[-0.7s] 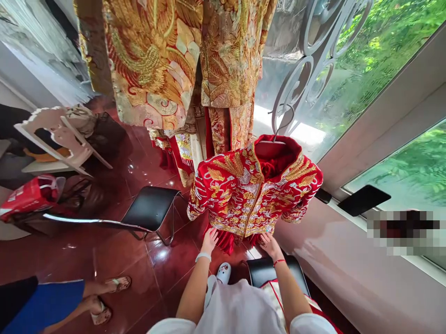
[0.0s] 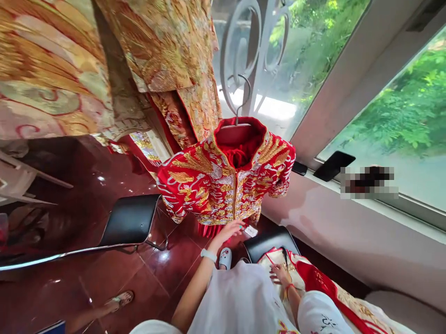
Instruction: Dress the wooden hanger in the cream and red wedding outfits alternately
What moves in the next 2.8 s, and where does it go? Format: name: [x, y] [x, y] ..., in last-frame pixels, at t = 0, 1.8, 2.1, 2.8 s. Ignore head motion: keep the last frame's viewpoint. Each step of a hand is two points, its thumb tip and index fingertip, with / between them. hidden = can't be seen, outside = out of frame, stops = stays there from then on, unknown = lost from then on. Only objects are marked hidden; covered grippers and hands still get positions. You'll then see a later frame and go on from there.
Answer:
wooden hanger with black arms: hidden [262, 258] [271, 262] [242, 168]
left hand: [238, 228]/[238, 223] [233, 254]/[236, 237] [221, 232]/[224, 228] [199, 149]/[197, 145]

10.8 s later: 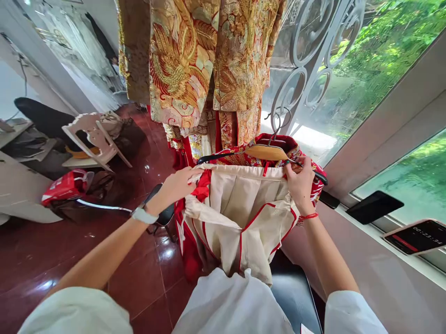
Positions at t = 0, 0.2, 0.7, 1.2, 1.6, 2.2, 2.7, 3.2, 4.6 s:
cream skirt with red trim: [237, 215] [239, 216] [241, 209] [234, 206] [234, 208] [245, 208] [255, 216] [251, 219] [271, 209]
left hand: [192, 185]/[203, 173] [194, 186]/[206, 175] [196, 174]/[205, 167] [189, 166]/[201, 156] [195, 158]/[204, 152] [241, 169]/[244, 152] [232, 161]/[237, 158] [238, 168]/[247, 163] [312, 174]/[342, 172]
right hand: [288, 165]/[293, 161] [296, 162]/[298, 166] [290, 163]/[296, 166] [291, 158]/[298, 167] [292, 158]/[300, 167] [286, 159]/[292, 169] [282, 188]/[291, 166] [303, 232]/[291, 218] [367, 176]/[341, 168]

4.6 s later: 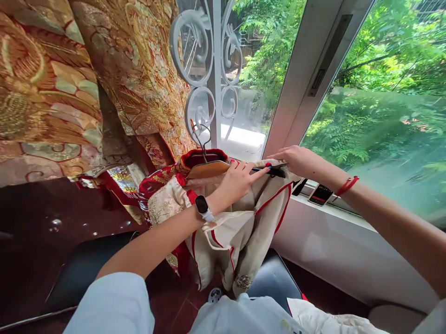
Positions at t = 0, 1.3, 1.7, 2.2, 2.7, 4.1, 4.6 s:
wooden hanger with black arms: [209, 170] [210, 170] [208, 169] [205, 169] [208, 169] [205, 168] [199, 174]
cream skirt with red trim: [226, 223] [220, 222] [220, 225] [222, 225] [228, 218] [222, 223] [217, 235]
left hand: [249, 178]/[268, 168] [245, 179]/[254, 174] [244, 169]/[251, 168] [242, 169]/[252, 168] [246, 166]/[261, 162] [225, 165]/[231, 167] [180, 205]/[162, 200]
right hand: [284, 167]/[267, 165] [256, 184]/[254, 166] [262, 188]/[253, 173] [274, 176]/[267, 172] [311, 179]/[297, 173] [263, 149]/[262, 158] [269, 186]/[267, 171]

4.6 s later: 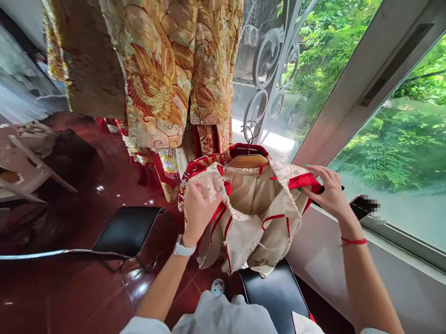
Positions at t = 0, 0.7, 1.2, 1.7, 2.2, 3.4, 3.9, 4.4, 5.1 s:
cream skirt with red trim: [247, 218] [248, 217] [236, 212] [237, 209] [241, 208] [239, 212] [238, 206] [242, 208] [242, 210]
left hand: [221, 185]/[208, 178] [215, 186]/[216, 190] unknown
right hand: [302, 186]/[301, 172] [298, 186]/[295, 169] [296, 191]/[283, 173] [295, 188]/[283, 175] [296, 190]/[296, 177] [289, 222]/[290, 205] [249, 216]/[246, 215] [252, 231]/[254, 229] [254, 231]/[254, 235]

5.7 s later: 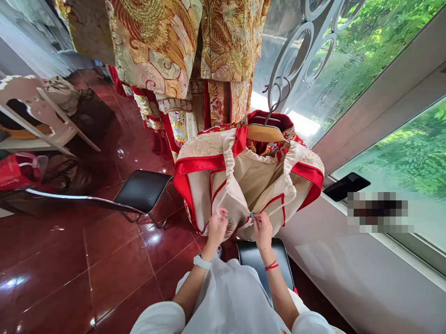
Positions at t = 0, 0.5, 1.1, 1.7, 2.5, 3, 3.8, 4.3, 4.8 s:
cream skirt with red trim: [247, 187] [248, 187] [247, 190] [242, 194] [240, 194] [239, 195] [235, 179] [238, 187] [242, 188]
left hand: [228, 219]/[228, 215] [246, 220]/[249, 220] [249, 215]/[251, 214] [244, 213]/[247, 216] [235, 186]/[236, 189] [226, 127]/[219, 138] [231, 100]/[218, 115] [237, 107]/[223, 125] [189, 165]/[178, 142]
right hand: [255, 217]/[252, 220] [255, 216]/[252, 218] [253, 209]/[250, 213] [267, 176]/[259, 179] [260, 147]/[256, 142] [227, 139]/[229, 149] unknown

